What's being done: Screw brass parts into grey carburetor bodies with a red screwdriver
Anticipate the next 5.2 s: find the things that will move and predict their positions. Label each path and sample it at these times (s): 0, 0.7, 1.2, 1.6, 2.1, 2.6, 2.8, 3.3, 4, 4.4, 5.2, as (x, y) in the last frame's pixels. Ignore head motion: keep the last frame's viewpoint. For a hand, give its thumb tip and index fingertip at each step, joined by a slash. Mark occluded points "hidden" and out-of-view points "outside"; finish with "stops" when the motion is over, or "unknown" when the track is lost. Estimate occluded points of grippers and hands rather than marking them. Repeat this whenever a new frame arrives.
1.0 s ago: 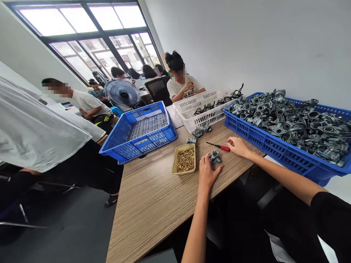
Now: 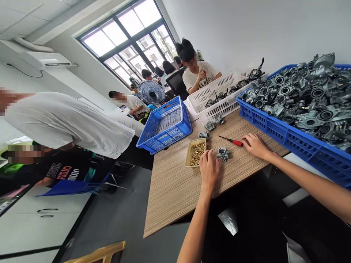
small brass part: hidden hidden hidden hidden hidden hidden hidden (201, 153) (217, 157) stops
left hand: (217, 159)/(214, 149) (191, 157)/(195, 156) (193, 158)/(196, 156) (193, 159)/(197, 159) (195, 162)/(198, 162) (199, 164)/(197, 164) (197, 164)/(197, 164) (201, 155)/(203, 155) (218, 159)/(220, 158) (220, 156)/(220, 157) (220, 155)/(220, 157)
right hand: (243, 140)/(242, 141) (243, 141)/(241, 141) (231, 157)/(227, 150) (231, 156)/(230, 149) (234, 150)/(233, 147) (237, 145)/(236, 146) (237, 145)/(236, 146) (233, 154)/(232, 150) (233, 156)/(233, 156) stops

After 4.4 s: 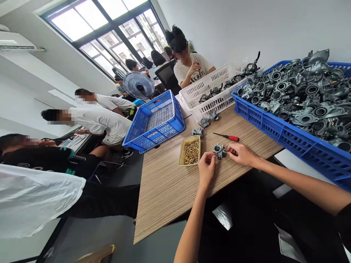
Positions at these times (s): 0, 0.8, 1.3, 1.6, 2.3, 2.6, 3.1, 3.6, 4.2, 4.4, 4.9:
red-handled screwdriver: (228, 137) (228, 137) (228, 137) (228, 137) (228, 137) (228, 137) (228, 137) (228, 137) (232, 135) (235, 134) (238, 149)
grey carburetor body: (219, 151) (220, 151) (220, 151) (220, 152) (220, 152) (220, 151) (220, 151) (219, 151) (222, 151) (218, 149) (213, 147)
left hand: (215, 154)/(215, 155) (215, 153)/(215, 155) (220, 157)/(217, 158) (218, 156)/(216, 157) (218, 157)/(217, 158) (218, 157)/(217, 158) (220, 157)/(216, 152) (221, 157)/(216, 146) (225, 155)/(219, 143) (222, 151)/(214, 142) (217, 151)/(209, 141)
right hand: (229, 153)/(229, 153) (229, 153)/(228, 153) (229, 153)/(228, 153) (229, 153)/(229, 153) (229, 153)/(229, 154) (229, 153)/(230, 154) (229, 153)/(230, 155) (234, 142)/(230, 135) (236, 138)/(234, 136) (237, 136)/(237, 138) (239, 151)/(241, 153)

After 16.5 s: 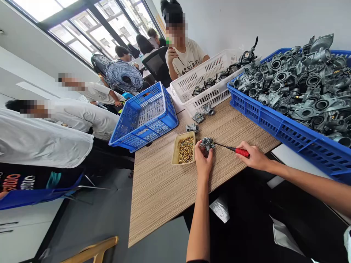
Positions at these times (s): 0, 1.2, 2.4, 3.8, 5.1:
right hand: (236, 155)/(238, 151) (240, 145)/(242, 142) (240, 146)/(243, 144) stops

